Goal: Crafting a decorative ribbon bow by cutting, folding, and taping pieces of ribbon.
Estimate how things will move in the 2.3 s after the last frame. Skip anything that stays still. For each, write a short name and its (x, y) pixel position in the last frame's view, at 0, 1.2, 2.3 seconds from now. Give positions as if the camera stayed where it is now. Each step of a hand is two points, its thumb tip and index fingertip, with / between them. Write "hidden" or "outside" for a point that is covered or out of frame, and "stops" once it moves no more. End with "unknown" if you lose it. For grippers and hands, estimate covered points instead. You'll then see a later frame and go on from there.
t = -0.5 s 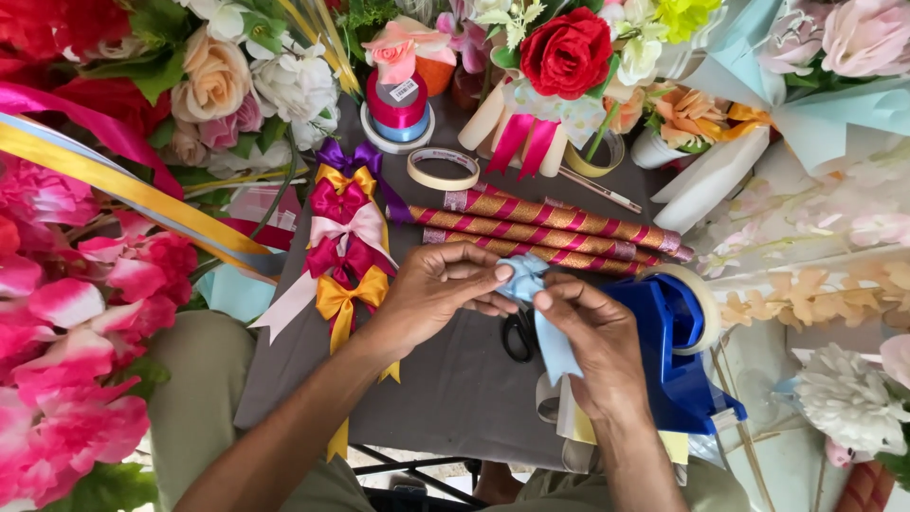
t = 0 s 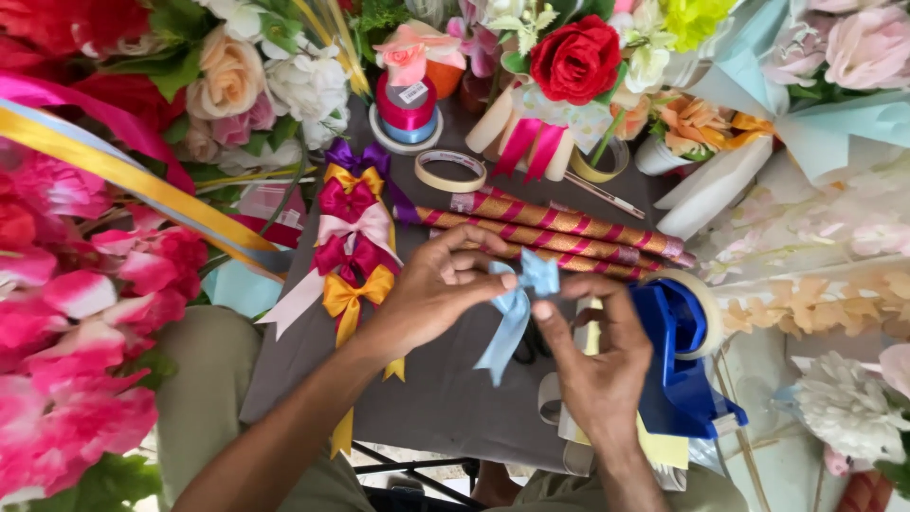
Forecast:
light blue ribbon bow: (523, 282) (360, 332) (357, 336)
left hand: (512, 285)/(502, 260) (360, 343)/(348, 299) (358, 349)/(341, 323)
right hand: (542, 307)/(564, 292) (373, 349)/(387, 314) (382, 367)/(392, 343)

